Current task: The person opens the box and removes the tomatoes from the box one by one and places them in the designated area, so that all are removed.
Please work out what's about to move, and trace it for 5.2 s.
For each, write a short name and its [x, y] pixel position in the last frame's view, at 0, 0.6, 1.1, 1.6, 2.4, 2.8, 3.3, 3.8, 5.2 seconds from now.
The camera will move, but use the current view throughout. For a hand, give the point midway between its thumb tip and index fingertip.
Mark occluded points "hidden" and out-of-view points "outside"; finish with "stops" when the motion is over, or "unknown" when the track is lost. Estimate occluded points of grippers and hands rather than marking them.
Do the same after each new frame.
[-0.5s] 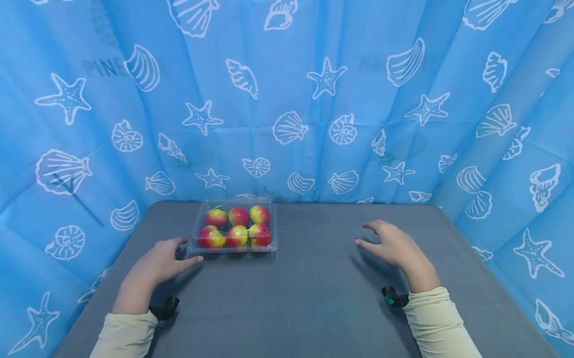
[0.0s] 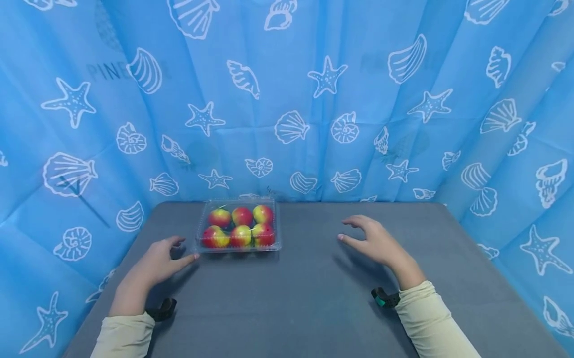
left hand: [197, 247] [201, 241] [203, 240] [206, 239] [207, 240] [207, 239] [207, 239] [207, 239] [199, 244]
right hand: [346, 230] [322, 220] [299, 222] [288, 222] [287, 224] [284, 231] [283, 233] [283, 231] [285, 228]

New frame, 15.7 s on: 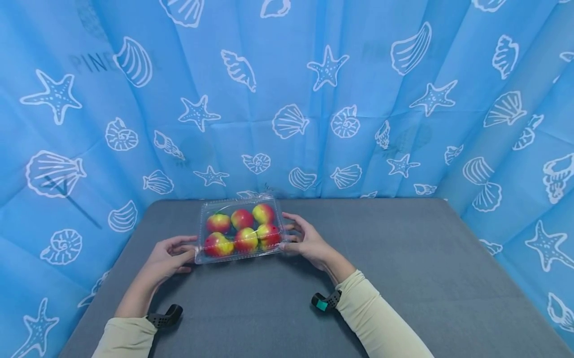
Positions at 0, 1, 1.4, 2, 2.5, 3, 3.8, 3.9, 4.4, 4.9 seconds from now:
clear plastic clamshell box: [241, 230] [238, 233] [239, 238] [241, 240] [242, 243] [242, 250] [243, 264] stops
left hand: [203, 245] [211, 264] [209, 264] [209, 265] [209, 267] [210, 265] [207, 275] [208, 274] [212, 247] [225, 249]

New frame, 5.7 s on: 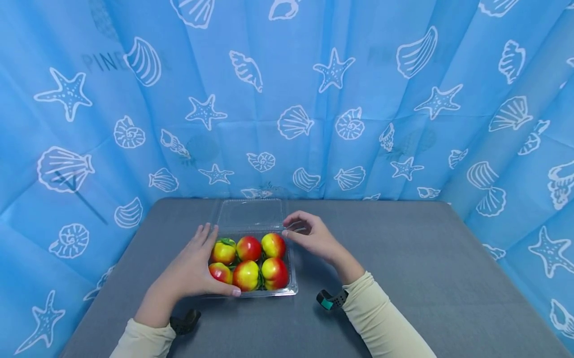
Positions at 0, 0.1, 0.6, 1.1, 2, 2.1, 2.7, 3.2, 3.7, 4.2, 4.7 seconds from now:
red and yellow tomato: [274, 246] [274, 246] [274, 246] [274, 246] [274, 246] [274, 246] [274, 245] [274, 243] [275, 239] [278, 237] [280, 236]
right hand: [290, 229] [289, 230] [281, 236] [279, 241] [278, 244] [277, 244] [278, 245] [278, 242] [282, 236] [287, 232] [290, 231]

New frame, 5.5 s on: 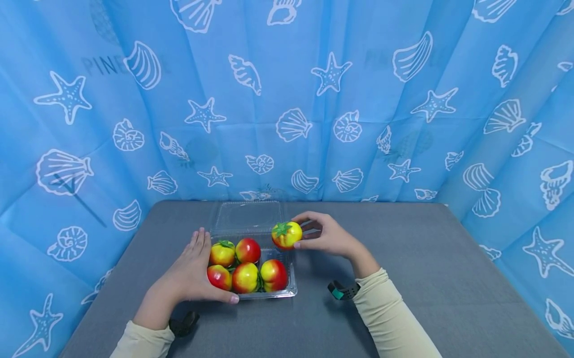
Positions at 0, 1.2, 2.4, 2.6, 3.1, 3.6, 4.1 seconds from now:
red and yellow tomato: [287, 235] [347, 213] [360, 224] stops
right hand: [299, 234] [359, 214] [372, 223] [372, 223] [374, 223] [377, 218] [374, 210]

